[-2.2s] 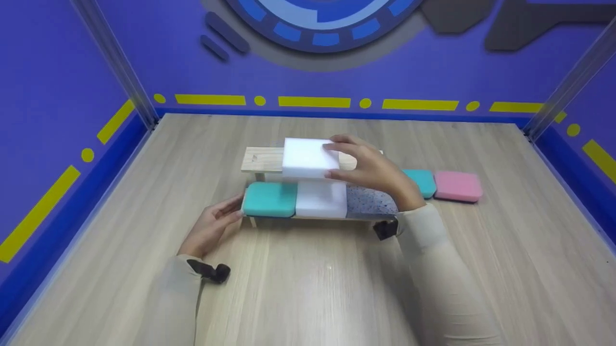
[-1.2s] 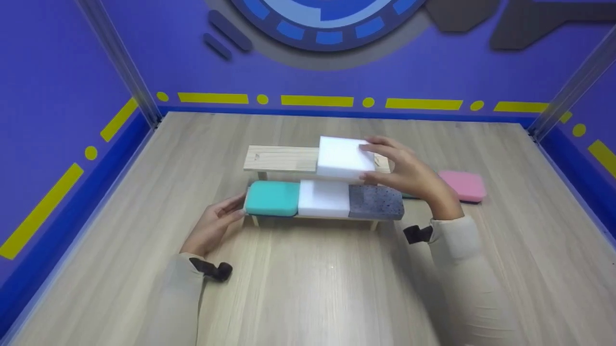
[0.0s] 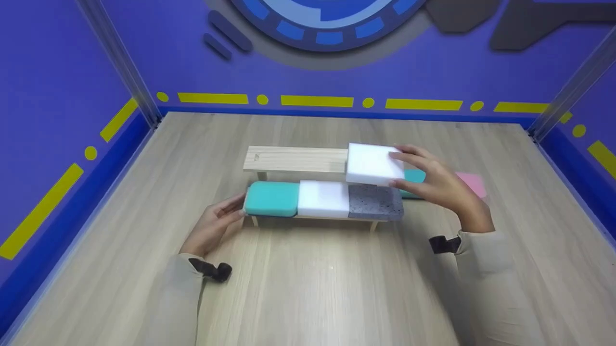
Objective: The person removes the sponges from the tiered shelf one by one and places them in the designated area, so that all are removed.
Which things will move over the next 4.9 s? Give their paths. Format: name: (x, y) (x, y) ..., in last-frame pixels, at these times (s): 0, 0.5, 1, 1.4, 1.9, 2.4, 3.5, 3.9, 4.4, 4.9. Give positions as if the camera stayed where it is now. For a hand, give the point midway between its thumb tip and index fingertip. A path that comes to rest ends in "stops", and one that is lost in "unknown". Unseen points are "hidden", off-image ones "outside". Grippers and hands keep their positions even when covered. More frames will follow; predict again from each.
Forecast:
white sponge: (375, 164) (387, 168) (392, 172) (399, 174) (409, 176) (417, 177) (431, 185) (434, 189) (435, 196) (431, 203)
right hand: (393, 174) (406, 179) (410, 182) (416, 183) (427, 186) (434, 187) (448, 195) (450, 198) (451, 205) (446, 210)

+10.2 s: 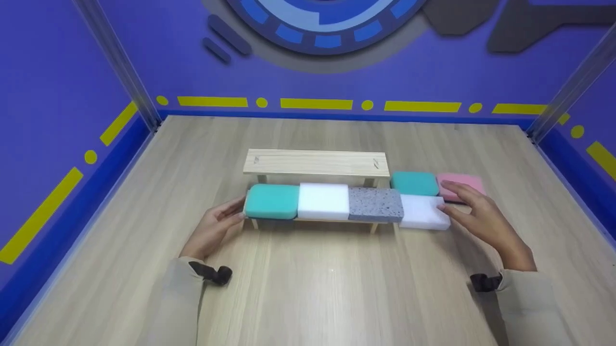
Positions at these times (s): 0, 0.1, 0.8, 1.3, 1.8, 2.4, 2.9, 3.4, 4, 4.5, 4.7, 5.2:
right hand: (442, 200) (440, 199) (423, 203) (409, 207) (396, 208) (384, 209) (379, 213) unknown

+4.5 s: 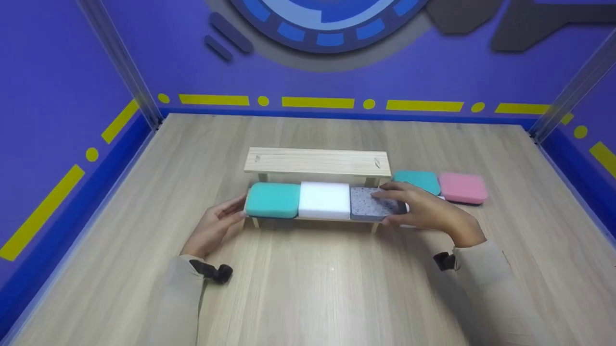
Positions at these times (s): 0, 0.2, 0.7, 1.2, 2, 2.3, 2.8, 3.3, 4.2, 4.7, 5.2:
gray speckled sponge: (377, 204) (378, 204) (382, 204) (387, 205) (401, 203) (409, 203) (419, 202) (427, 202) (444, 201) (454, 201) (462, 204)
right hand: (382, 212) (383, 213) (386, 213) (391, 213) (405, 211) (413, 211) (422, 210) (429, 209) (447, 209) (455, 209) (466, 212)

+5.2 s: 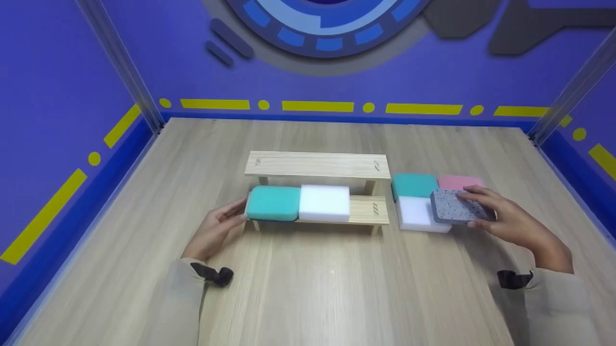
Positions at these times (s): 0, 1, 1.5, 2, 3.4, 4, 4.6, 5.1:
gray speckled sponge: (462, 207) (476, 212) (476, 214) (475, 215) (475, 217) stops
right hand: (465, 214) (483, 217) (482, 218) (479, 220) (477, 225) (475, 217) (472, 201) (457, 193)

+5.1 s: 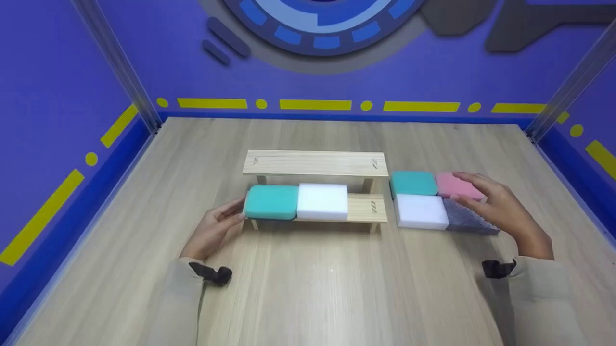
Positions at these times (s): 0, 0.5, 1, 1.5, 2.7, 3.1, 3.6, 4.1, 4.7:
right hand: (455, 190) (432, 188) (411, 188) (391, 191) (351, 201) (339, 206) (332, 209) stops

